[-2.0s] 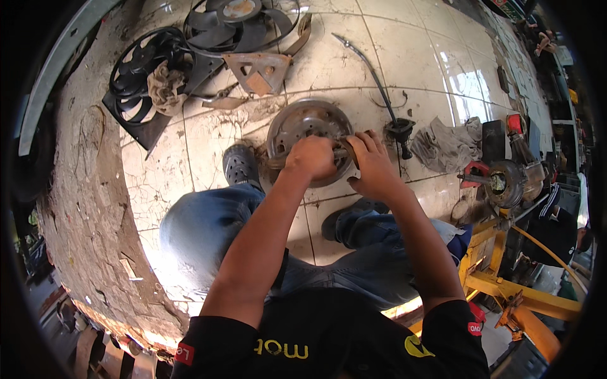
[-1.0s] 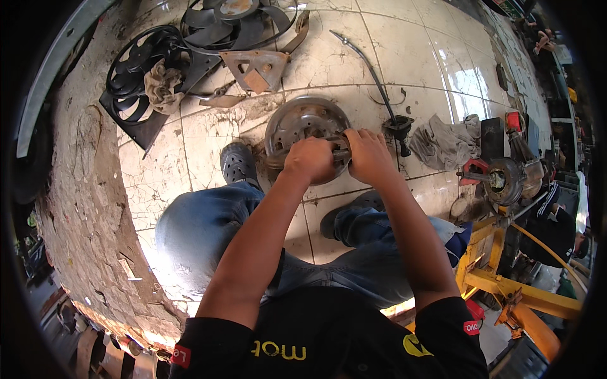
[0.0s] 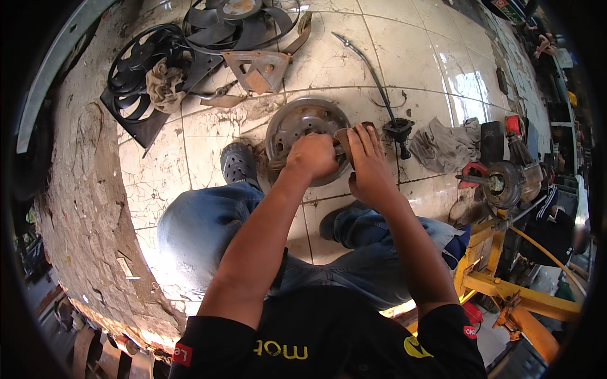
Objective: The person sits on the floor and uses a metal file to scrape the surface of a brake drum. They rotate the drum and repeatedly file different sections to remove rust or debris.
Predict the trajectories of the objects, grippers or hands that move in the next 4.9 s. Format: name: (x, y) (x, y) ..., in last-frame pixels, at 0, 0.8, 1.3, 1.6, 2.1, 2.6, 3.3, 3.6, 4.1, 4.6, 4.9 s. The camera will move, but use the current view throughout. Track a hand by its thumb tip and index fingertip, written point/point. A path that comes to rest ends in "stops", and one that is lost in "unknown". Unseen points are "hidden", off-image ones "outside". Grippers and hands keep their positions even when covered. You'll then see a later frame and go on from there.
brown sandpaper piece: (345, 142) (357, 151) (359, 144) (358, 150) (358, 144) (343, 148) (363, 143) (359, 140) (351, 139) (362, 138) (356, 134)
right hand: (355, 170)/(350, 131) (365, 180)/(364, 137) (362, 175)/(365, 132) (362, 179)/(364, 137) (363, 170)/(360, 133) (361, 169)/(355, 133) (367, 169)/(366, 131) (363, 168)/(364, 130) (358, 166)/(361, 127) (359, 164)/(364, 123) (355, 163)/(358, 123)

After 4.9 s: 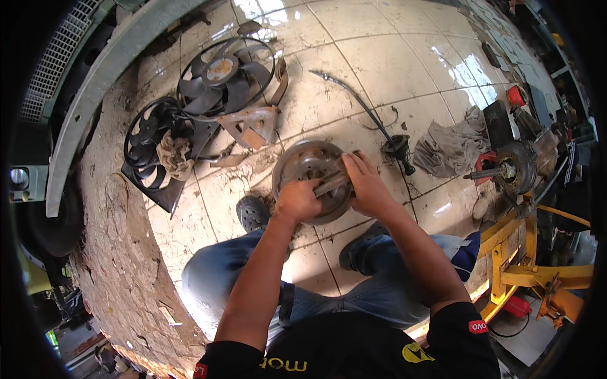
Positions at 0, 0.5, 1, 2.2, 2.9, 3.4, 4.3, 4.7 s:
brown sandpaper piece: (344, 168) (330, 176) (340, 164) (338, 179) (345, 176) (351, 163) (342, 195) (338, 194)
right hand: (351, 195)/(343, 158) (343, 199)/(335, 162) (352, 192)/(340, 154) (351, 201)/(343, 163) (356, 198)/(346, 160) (363, 187)/(351, 151) (357, 216)/(343, 174) (354, 219)/(341, 173)

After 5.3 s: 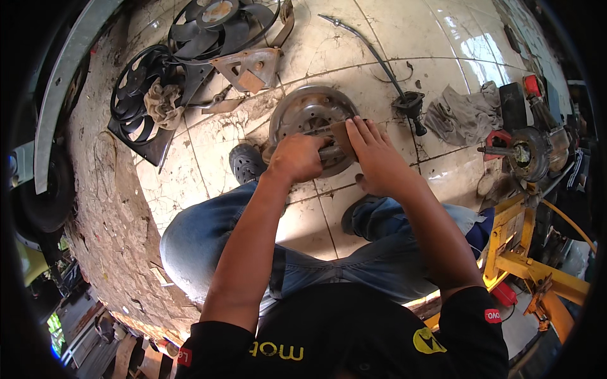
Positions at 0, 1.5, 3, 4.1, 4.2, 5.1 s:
brown sandpaper piece: (343, 138) (346, 151) (336, 154) (342, 140) (339, 145) (339, 131)
right hand: (363, 172)/(353, 120) (367, 185)/(355, 131) (359, 174)/(352, 146) (362, 167)/(357, 137) (360, 171)/(356, 140) (358, 178)/(348, 125)

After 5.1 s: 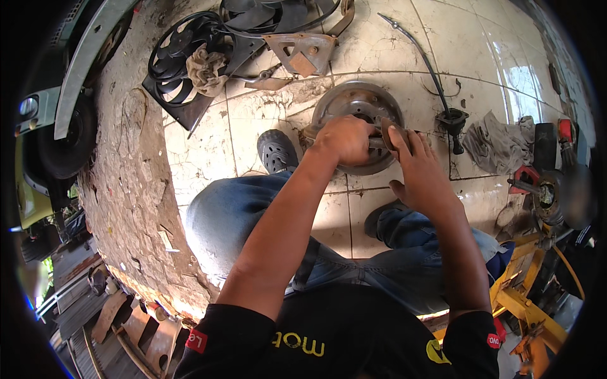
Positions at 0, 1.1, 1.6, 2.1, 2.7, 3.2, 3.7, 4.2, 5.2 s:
rusty metal bracket: (372, 139) (371, 142) (372, 139) (370, 147) (373, 139) (371, 133) (369, 125) (365, 125) (362, 126)
brown sandpaper piece: (389, 134) (387, 142) (395, 133) (395, 149) (399, 132) (393, 113) stops
left hand: (364, 154)/(369, 142) (366, 159)/(370, 143) (361, 157)/(372, 139) (351, 163)/(367, 145) (355, 156)/(369, 138) (360, 143)/(369, 133) (357, 134)/(360, 126) (358, 137)/(368, 122) (357, 144)/(363, 127)
right hand: (397, 184)/(398, 130) (386, 178)/(396, 137) (395, 174)/(403, 138) (402, 182)/(403, 148) (397, 177)/(405, 138) (395, 166)/(399, 118) (392, 157)/(393, 114) (388, 154)/(388, 118) (389, 151)/(384, 113)

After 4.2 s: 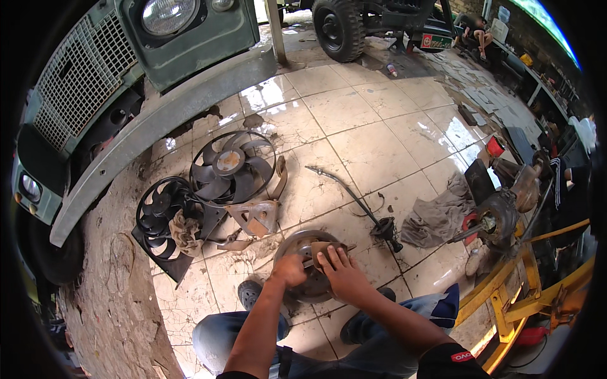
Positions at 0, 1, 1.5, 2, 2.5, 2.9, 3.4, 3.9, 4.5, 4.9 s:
brown sandpaper piece: (321, 252) (321, 249) (321, 251) (327, 249) (329, 245) (331, 243) (325, 251) (325, 244) (324, 255) (337, 250)

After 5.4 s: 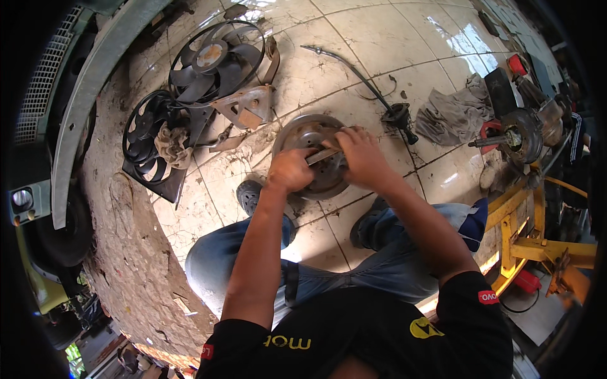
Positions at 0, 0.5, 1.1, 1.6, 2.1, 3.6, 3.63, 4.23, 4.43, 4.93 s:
brown sandpaper piece: (332, 143) (334, 139) (322, 150) (349, 136) (321, 157) (348, 136) (343, 138) (333, 141) (325, 147) (333, 148)
right hand: (348, 167)/(344, 132) (342, 171)/(341, 133) (340, 176)/(333, 139) (350, 170)/(350, 135) (335, 181)/(336, 142) (342, 149)/(353, 138) (341, 150)/(350, 137) (335, 163)/(332, 138) (320, 167)/(328, 139) (321, 154)/(322, 147)

